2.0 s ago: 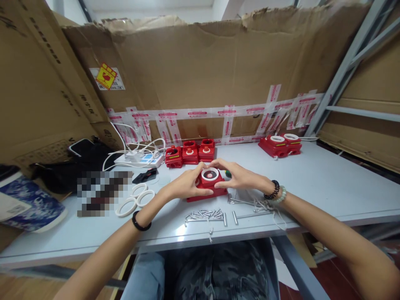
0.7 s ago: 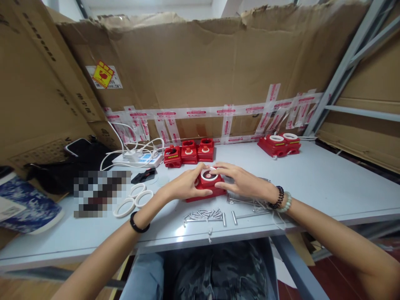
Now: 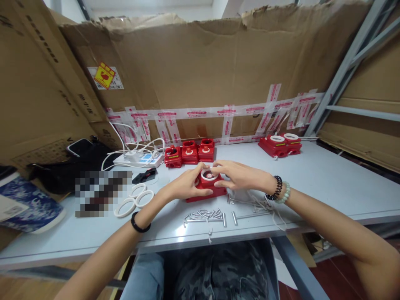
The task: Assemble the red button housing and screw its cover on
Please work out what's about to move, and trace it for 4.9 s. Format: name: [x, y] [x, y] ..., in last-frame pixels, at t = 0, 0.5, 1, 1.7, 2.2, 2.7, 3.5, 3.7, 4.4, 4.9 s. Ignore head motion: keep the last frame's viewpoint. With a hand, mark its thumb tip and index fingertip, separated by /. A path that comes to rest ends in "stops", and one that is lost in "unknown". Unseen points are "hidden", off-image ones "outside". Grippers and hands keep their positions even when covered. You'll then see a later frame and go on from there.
red button housing with white ring: [208, 186] [207, 186] [206, 185] [206, 185] [207, 185] [200, 186] stops
green and yellow screwdriver: [228, 173] [228, 173] [228, 173] [234, 170] [234, 173] [227, 180] [229, 176] [231, 171] [229, 147] [226, 148]
small silver screw: hidden hidden hidden hidden hidden hidden [217, 208] [215, 204] [211, 170] [211, 170]
left hand: [212, 192]/[210, 170] [213, 193]/[210, 173] [211, 195]/[209, 171] [211, 196]/[209, 172] [210, 195]/[209, 172] [203, 196]/[203, 170] stops
right hand: [214, 185]/[210, 180] [213, 186]/[210, 175] [214, 187]/[210, 173] [237, 175]/[237, 171] [227, 160]/[234, 164] [222, 170]/[226, 174] [224, 163]/[229, 168] [227, 157]/[234, 161] [227, 135]/[232, 139] [223, 137]/[228, 141]

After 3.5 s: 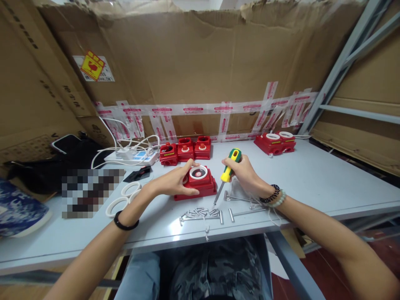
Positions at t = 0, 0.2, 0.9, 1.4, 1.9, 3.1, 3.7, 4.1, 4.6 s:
green and yellow screwdriver: [227, 173] [229, 169] [227, 144] [224, 145] [223, 147] [207, 147] stops
small silver screw: [214, 206] [213, 202] [209, 168] [208, 167] [208, 169] hidden hidden hidden hidden
right hand: [222, 161]/[227, 165] [225, 154]/[232, 159] [225, 132]/[230, 136] [221, 135]/[226, 139] [220, 137]/[224, 141] [206, 133]/[199, 122] [198, 131]/[193, 126] [196, 134]/[194, 128] [197, 135]/[202, 132]

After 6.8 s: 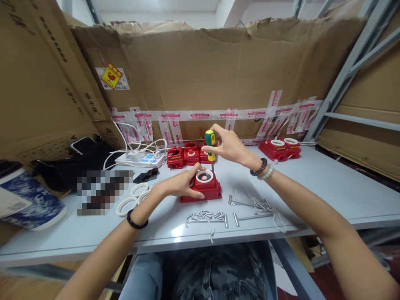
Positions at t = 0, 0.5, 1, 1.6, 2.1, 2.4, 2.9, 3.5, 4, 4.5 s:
green and yellow screwdriver: [211, 152] [213, 154] [213, 154] [213, 154] [228, 177] [226, 181] [229, 178] [231, 161] stops
small silver screw: hidden hidden hidden hidden hidden hidden [221, 210] [217, 185] stops
right hand: [205, 147]/[211, 139] [212, 151]/[202, 140] [206, 141]/[205, 135] [205, 141]/[209, 138] [222, 161]/[226, 159] [220, 168]/[224, 167] [223, 163]/[227, 160] [230, 145]/[235, 144] [231, 145]/[238, 145] [232, 145]/[240, 145]

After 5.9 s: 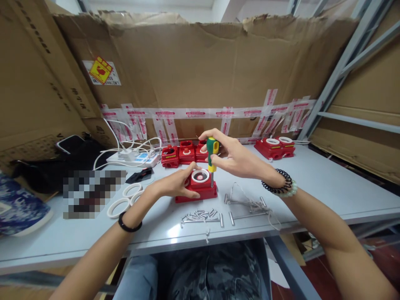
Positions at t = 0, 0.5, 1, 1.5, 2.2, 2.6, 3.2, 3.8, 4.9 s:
right hand: [209, 156]/[199, 142] [203, 152]/[202, 143] [202, 155]/[208, 143] [203, 157]/[202, 138] [202, 157]/[207, 144] [217, 160]/[203, 147] [210, 162]/[201, 147] [203, 156]/[210, 151] [217, 159]/[205, 150]

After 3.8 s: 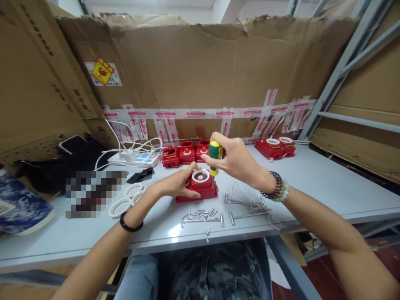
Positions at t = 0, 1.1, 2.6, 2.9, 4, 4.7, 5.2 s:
green and yellow screwdriver: [214, 164] [214, 164] [215, 150] [223, 137] [225, 173] [220, 178] [226, 164]
small silver screw: hidden hidden hidden hidden hidden [213, 210] [212, 192]
left hand: [201, 198]/[204, 166] [200, 197]/[202, 172] [208, 182]/[199, 163] [200, 176]/[205, 159] [195, 168]/[190, 157] [192, 195]/[195, 173] [196, 196]/[196, 173]
right hand: [203, 157]/[210, 151] [217, 160]/[205, 150] [211, 134]/[216, 137] [222, 120]/[227, 125] [220, 155]/[223, 158] [215, 162]/[217, 164] [225, 143]/[230, 147]

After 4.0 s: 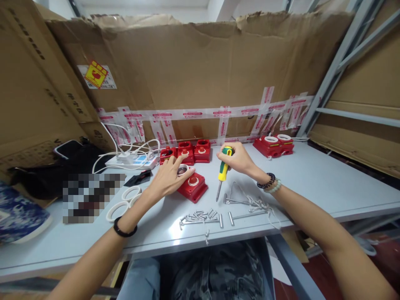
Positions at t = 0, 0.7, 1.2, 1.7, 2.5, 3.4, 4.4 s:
green and yellow screwdriver: [223, 172] [218, 178] [224, 163] [226, 151] [222, 153] [204, 154] [209, 154]
small silver screw: hidden [212, 210] [210, 193] [208, 173] [208, 175] hidden hidden
left hand: [193, 168]/[188, 158] [191, 196]/[193, 173] [195, 197]/[194, 174] [201, 198]/[197, 176] [201, 198]/[196, 177] [201, 199]/[198, 176] [203, 189]/[200, 168]
right hand: [218, 155]/[221, 157] [213, 162]/[215, 164] [222, 142]/[227, 146] [228, 134]/[231, 138] [222, 137]/[225, 141] [197, 152]/[195, 143] [196, 139]/[209, 137]

